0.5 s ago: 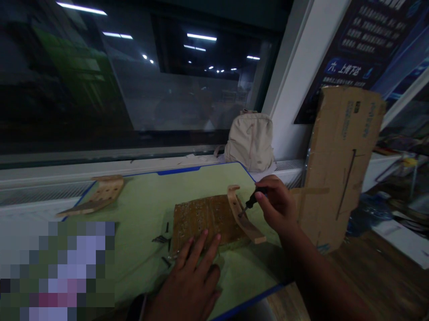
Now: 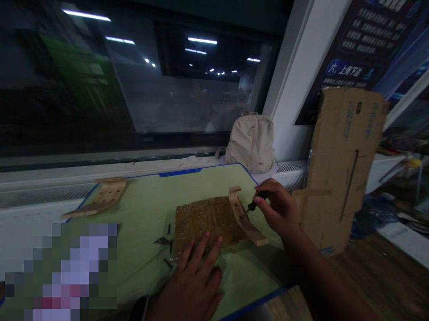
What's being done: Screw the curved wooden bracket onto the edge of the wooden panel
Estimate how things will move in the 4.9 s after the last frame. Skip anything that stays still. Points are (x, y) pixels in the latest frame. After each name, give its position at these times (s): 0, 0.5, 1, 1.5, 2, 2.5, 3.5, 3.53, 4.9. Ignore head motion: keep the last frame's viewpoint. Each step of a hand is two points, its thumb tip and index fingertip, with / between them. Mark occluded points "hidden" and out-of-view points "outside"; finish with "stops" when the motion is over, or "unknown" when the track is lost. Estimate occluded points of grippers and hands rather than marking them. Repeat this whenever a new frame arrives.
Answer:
right hand: (254, 197)/(254, 189) (254, 199)/(251, 191) (251, 199)/(258, 193) (252, 198)/(252, 181) (259, 199)/(249, 183) (260, 199)/(249, 182) (250, 199)/(254, 191) (250, 200)/(253, 193) (257, 198)/(248, 188)

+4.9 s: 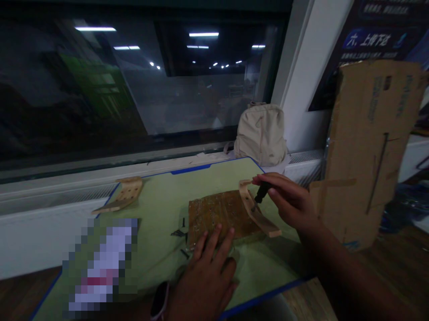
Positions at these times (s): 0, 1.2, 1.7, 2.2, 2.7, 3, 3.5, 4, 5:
black-handled screwdriver: (261, 193) (264, 197) (264, 195) (263, 194) (266, 194) (261, 193) (259, 194) (266, 201) (264, 193)
right hand: (267, 189)/(257, 179) (267, 187)/(273, 178) (266, 187)/(264, 175) (264, 190)/(266, 176) (265, 185)/(271, 179) (267, 189)/(263, 182) (266, 192)/(256, 178) (267, 200)/(261, 190) (267, 187)/(263, 177)

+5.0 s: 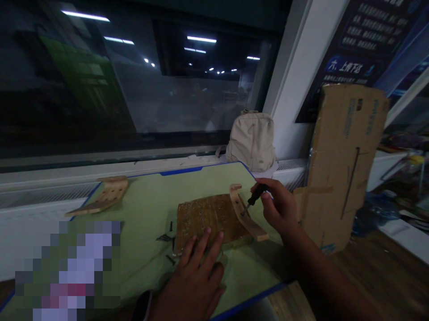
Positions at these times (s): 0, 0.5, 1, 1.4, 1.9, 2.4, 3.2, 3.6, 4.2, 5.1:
right hand: (257, 192)/(254, 183) (256, 192)/(259, 183) (253, 197)/(254, 187) (253, 195)/(256, 187) (258, 191)/(261, 186) (259, 189)/(263, 186) (260, 194)/(258, 190) (262, 195)/(258, 190) (256, 191)/(262, 186) (258, 190)/(261, 187)

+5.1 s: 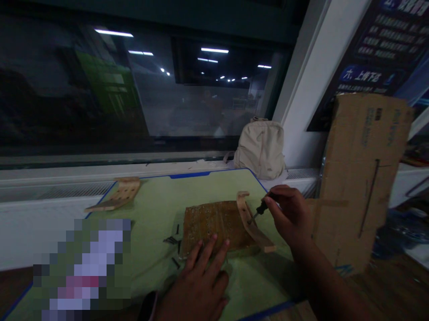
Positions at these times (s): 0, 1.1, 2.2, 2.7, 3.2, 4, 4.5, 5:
right hand: (266, 199)/(270, 195) (263, 212)/(268, 202) (271, 204)/(269, 198) (265, 204)/(262, 194) (266, 206)/(261, 195) (264, 206)/(267, 198) (261, 209)/(265, 199) (258, 207)/(269, 195)

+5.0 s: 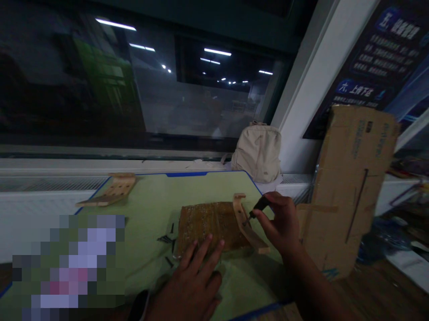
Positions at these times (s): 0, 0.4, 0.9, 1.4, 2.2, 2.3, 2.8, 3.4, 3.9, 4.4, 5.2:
right hand: (254, 209)/(264, 199) (261, 204)/(269, 201) (263, 205)/(267, 203) (259, 207)/(263, 200) (262, 205)/(267, 200) (262, 205)/(269, 200) (259, 207)/(269, 199) (263, 212)/(260, 203) (263, 211)/(257, 198) (264, 207)/(257, 197) (263, 203)/(269, 199)

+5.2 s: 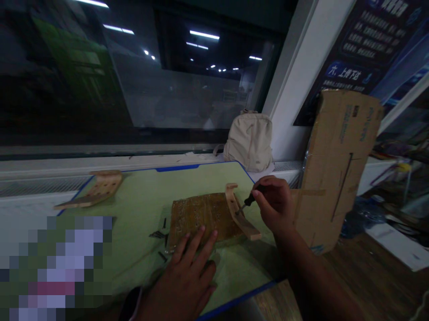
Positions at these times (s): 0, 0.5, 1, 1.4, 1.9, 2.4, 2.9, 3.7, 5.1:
right hand: (254, 191)/(260, 187) (250, 195)/(255, 190) (253, 193)/(255, 182) (251, 193)/(250, 185) (255, 190)/(250, 182) (251, 193)/(247, 181) (251, 191)/(249, 181) (251, 202)/(248, 189) (248, 194)/(255, 182)

